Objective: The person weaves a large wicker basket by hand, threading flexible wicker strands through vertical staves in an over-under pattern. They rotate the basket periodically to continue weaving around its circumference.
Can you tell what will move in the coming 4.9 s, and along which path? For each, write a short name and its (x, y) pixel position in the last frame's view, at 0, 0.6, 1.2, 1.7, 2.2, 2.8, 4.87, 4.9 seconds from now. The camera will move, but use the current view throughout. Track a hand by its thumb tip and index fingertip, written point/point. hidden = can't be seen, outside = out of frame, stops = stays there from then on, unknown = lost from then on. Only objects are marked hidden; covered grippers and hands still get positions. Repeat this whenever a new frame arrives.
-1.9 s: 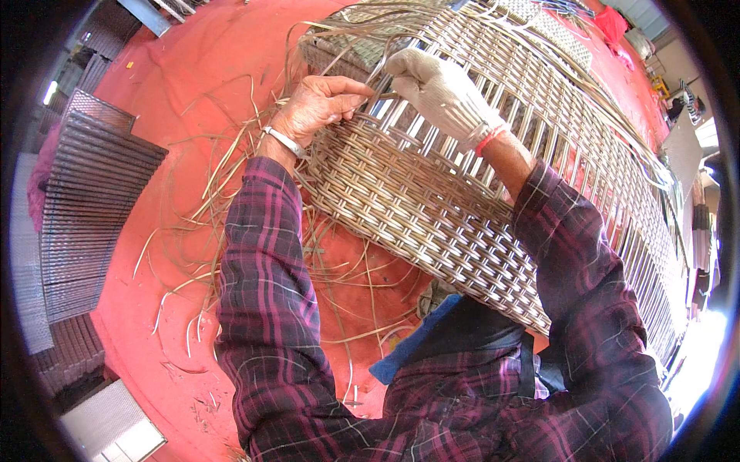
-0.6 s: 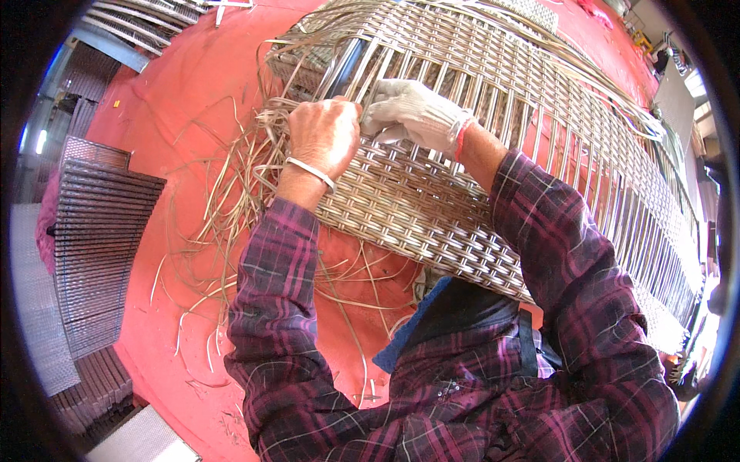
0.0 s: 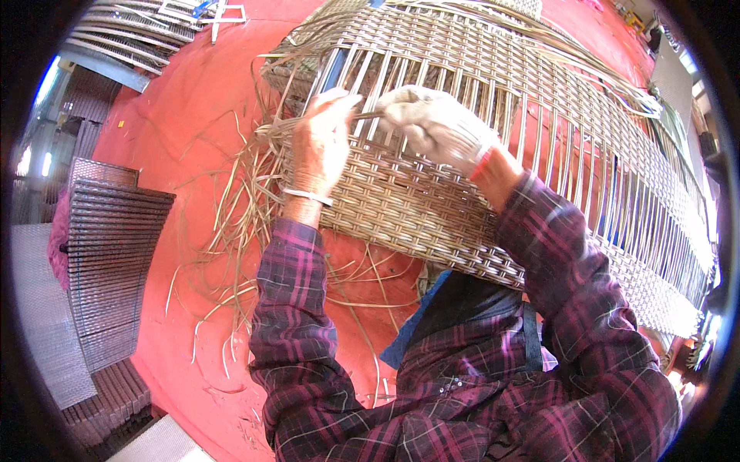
flat brown wicker strand: (365, 115) (383, 122) (445, 121) (414, 131) (486, 132) (446, 137) (565, 184) (569, 188)
left hand: (350, 110)/(354, 96) (377, 122)/(373, 120) (437, 130)/(442, 118) (406, 130)/(405, 133) (472, 137)/(475, 130) (437, 137)/(436, 137) (541, 173)/(546, 166) (551, 182)/(556, 176)
right hand: (391, 107)/(383, 106) (387, 142)/(383, 132) (458, 129)/(448, 120) (423, 132)/(420, 133) (506, 133)/(498, 129) (456, 132)/(451, 136) (581, 191)/(573, 190) (587, 198)/(579, 194)

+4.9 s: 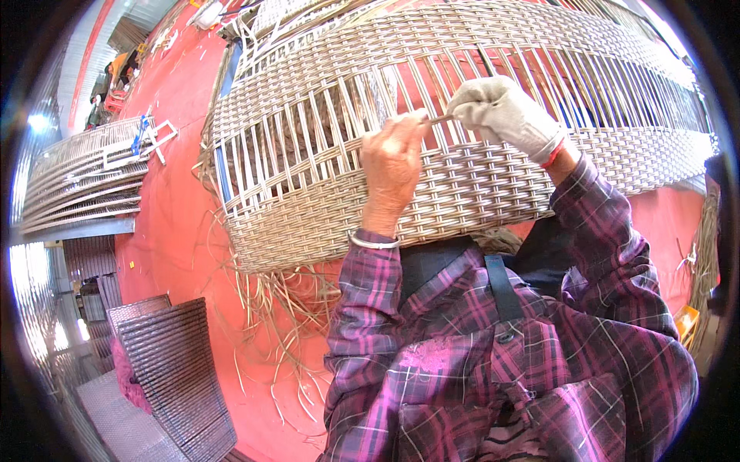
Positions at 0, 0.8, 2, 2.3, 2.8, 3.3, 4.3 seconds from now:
flat brown wicker strand: (437, 119) (458, 116) (461, 116) (468, 117) (509, 104) (525, 105) (588, 104)
left hand: (415, 128)/(417, 118) (432, 124)/(432, 112) (454, 122)/(450, 120) (459, 122)/(458, 121) (499, 111)/(496, 109) (499, 105)/(501, 96) (566, 100)/(567, 95)
right hand: (461, 114)/(451, 116) (489, 111)/(482, 116) (471, 115)/(468, 104) (480, 116)/(482, 121) (523, 96)/(514, 91) (549, 93)/(548, 98) (611, 99)/(605, 100)

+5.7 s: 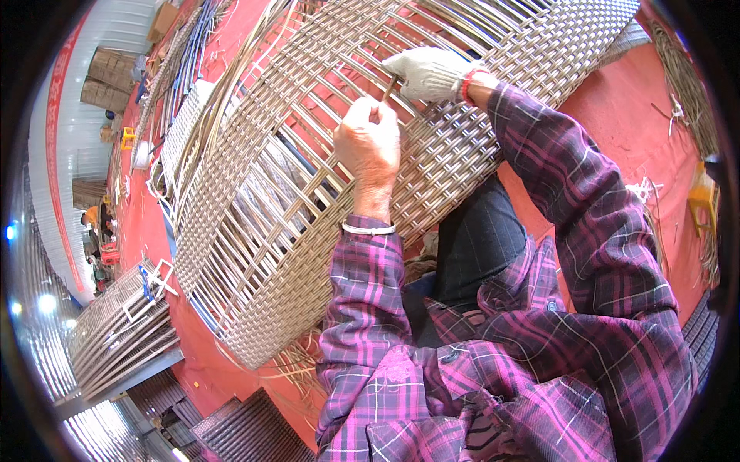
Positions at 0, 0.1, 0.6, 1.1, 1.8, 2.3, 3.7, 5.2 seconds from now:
flat brown wicker strand: (390, 89) (395, 90) (404, 100) (429, 65) (424, 68) (425, 75) (463, 21) (486, 29)
left hand: (383, 103)/(378, 109) (393, 103)/(386, 107) (401, 107)/(394, 114) (394, 87)/(394, 83) (419, 83)/(411, 91) (425, 77)/(416, 87) (451, 32)/(450, 31) (422, 140)/(422, 125)
right hand: (401, 88)/(381, 65) (406, 89)/(387, 76) (409, 97)/(387, 77) (442, 16)/(437, 13) (435, 72)/(409, 56) (438, 77)/(434, 79) (477, 4)/(463, 1) (515, 6)/(508, 6)

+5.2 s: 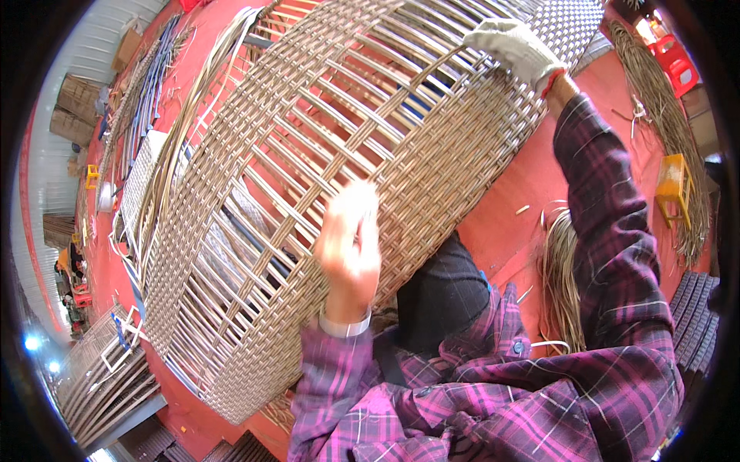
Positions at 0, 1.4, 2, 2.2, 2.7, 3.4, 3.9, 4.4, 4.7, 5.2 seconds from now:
large woven wicker basket frame: (324, 156) (293, 225) (294, 188) stops
flat brown wicker strand: (437, 66) (269, 256) (280, 242) (327, 220) (283, 244) (261, 248) (297, 223) (284, 216) (288, 222) (347, 181)
left hand: (369, 208)/(367, 194) (205, 367)/(212, 359) (253, 302)/(246, 290) (330, 232)/(330, 214) (277, 254)/(277, 256) (261, 250)/(262, 246) (267, 244)/(263, 234) (278, 234)/(277, 235) (279, 227)/(277, 224) (338, 188)/(339, 180)
right hand: (469, 37)/(462, 36) (268, 224)/(281, 226) (298, 217)/(316, 226) (327, 217)/(343, 226) (284, 236)/(293, 225) (277, 261)/(276, 255) (338, 188)/(329, 195) (300, 223)/(301, 214) (296, 229)/(303, 227) (361, 178)/(357, 184)

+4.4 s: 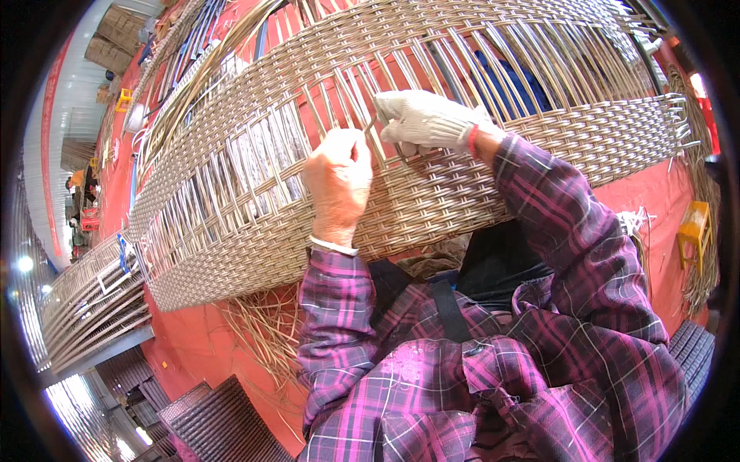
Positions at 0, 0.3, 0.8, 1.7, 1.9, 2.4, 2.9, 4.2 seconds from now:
flat brown wicker strand: (371, 124) (372, 131) (452, 101) (468, 89) (489, 88) (442, 111) (515, 85) (516, 92)
left hand: (361, 138)/(360, 139) (361, 133)/(358, 131) (441, 106)/(442, 99) (421, 104)/(420, 97) (479, 96)/(477, 87) (434, 119)/(430, 121) (494, 90)/(495, 77) (465, 107)/(471, 93)
right hand: (385, 134)/(385, 128) (381, 138)/(386, 140) (466, 101)/(461, 106) (513, 78)/(507, 80) (506, 86)/(499, 88) (450, 101)/(452, 96) (541, 79)/(534, 81) (558, 82)/(554, 85)

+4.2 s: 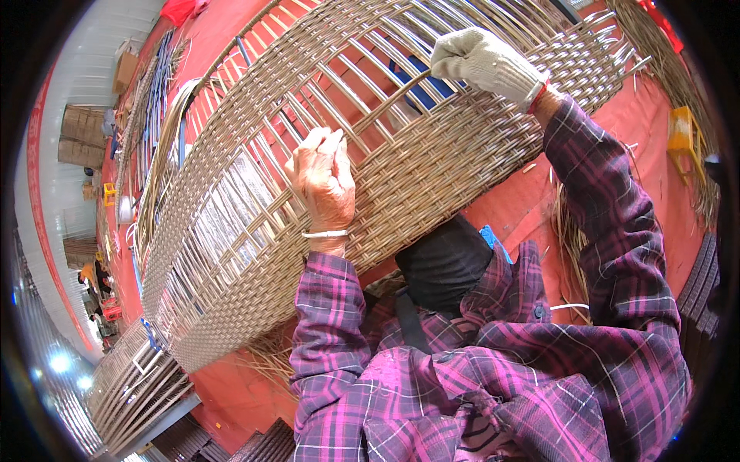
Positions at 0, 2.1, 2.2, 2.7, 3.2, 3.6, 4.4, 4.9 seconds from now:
flat brown wicker strand: (387, 103) (477, 75) (454, 71) (413, 95) (454, 69) (456, 45) (472, 55) (472, 63)
left hand: (344, 143)/(341, 129) (463, 87)/(466, 76) (436, 90)/(434, 82) (402, 102)/(399, 107) (410, 104)/(404, 90) (442, 65)/(438, 58) (432, 71)/(435, 56) (457, 68)/(454, 67)
right hand: (433, 67)/(431, 71) (497, 67)/(487, 63) (469, 48)/(451, 44) (417, 97)/(403, 85) (498, 41)/(497, 44) (469, 22)/(459, 23) (494, 32)/(494, 34) (472, 45)/(465, 28)

